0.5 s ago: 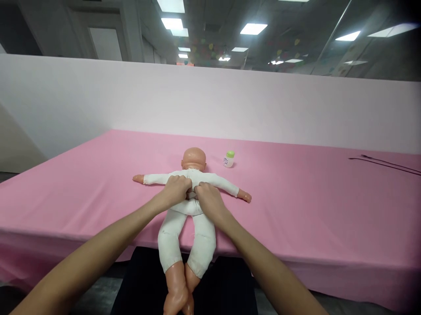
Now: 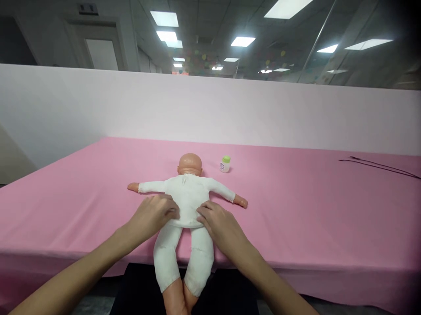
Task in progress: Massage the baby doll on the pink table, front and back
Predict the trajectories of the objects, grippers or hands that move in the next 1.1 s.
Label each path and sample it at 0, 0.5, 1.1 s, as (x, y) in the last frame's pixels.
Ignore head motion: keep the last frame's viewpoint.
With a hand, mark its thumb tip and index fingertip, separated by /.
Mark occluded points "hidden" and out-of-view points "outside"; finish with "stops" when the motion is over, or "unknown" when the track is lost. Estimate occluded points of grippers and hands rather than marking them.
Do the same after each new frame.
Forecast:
left hand: (174, 211)/(170, 222) (178, 182)/(182, 182) (181, 182)/(181, 186)
right hand: (201, 212)/(200, 221) (201, 195)/(200, 200) (203, 185)/(198, 188)

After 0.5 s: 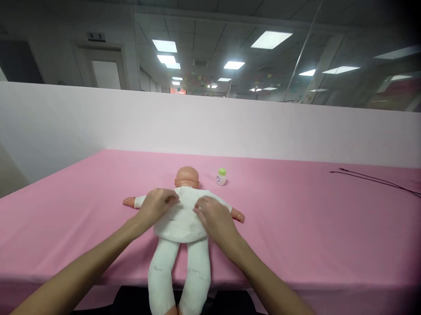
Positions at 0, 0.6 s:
right hand: (197, 208)/(196, 213) (199, 197)/(195, 201)

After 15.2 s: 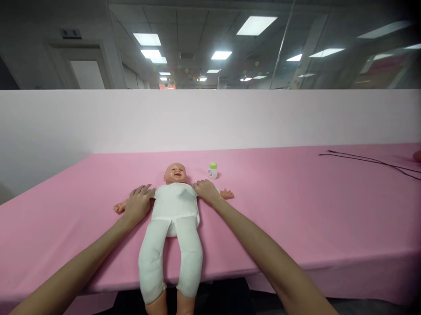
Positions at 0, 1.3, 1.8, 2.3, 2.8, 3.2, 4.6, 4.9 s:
right hand: (200, 188)/(199, 191) (185, 166)/(194, 155) unknown

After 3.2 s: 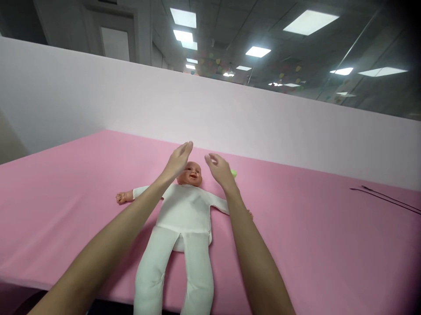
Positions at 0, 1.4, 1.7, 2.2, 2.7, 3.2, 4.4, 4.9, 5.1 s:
left hand: (192, 141)/(192, 143) (188, 163)/(182, 173) (189, 164)/(182, 173) (191, 164)/(183, 171) (194, 182)/(187, 172) (193, 174)/(185, 173) (195, 183)/(188, 173) stops
right hand: (206, 154)/(207, 153) (197, 164)/(194, 171) (196, 166)/(193, 171) (196, 166)/(194, 170) (192, 180)/(192, 167) (192, 173)/(194, 172) (177, 207)/(185, 215) (173, 243)/(178, 247) (186, 215)/(192, 222)

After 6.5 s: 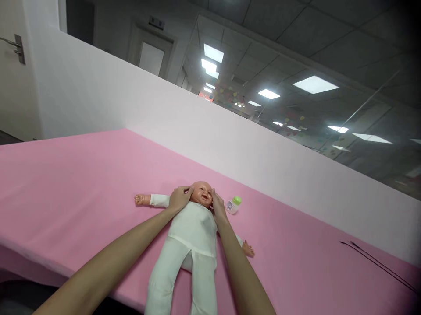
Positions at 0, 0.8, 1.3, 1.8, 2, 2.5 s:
left hand: (194, 186)/(194, 191) (196, 188)/(194, 196) (197, 192)/(195, 193) (182, 200)/(179, 204) (167, 205)/(161, 202) (162, 198)/(160, 192)
right hand: (210, 187)/(206, 190) (207, 199)/(208, 190) (209, 199)/(209, 191) (220, 227)/(225, 239) (241, 250)/(249, 251) (250, 233)/(253, 227)

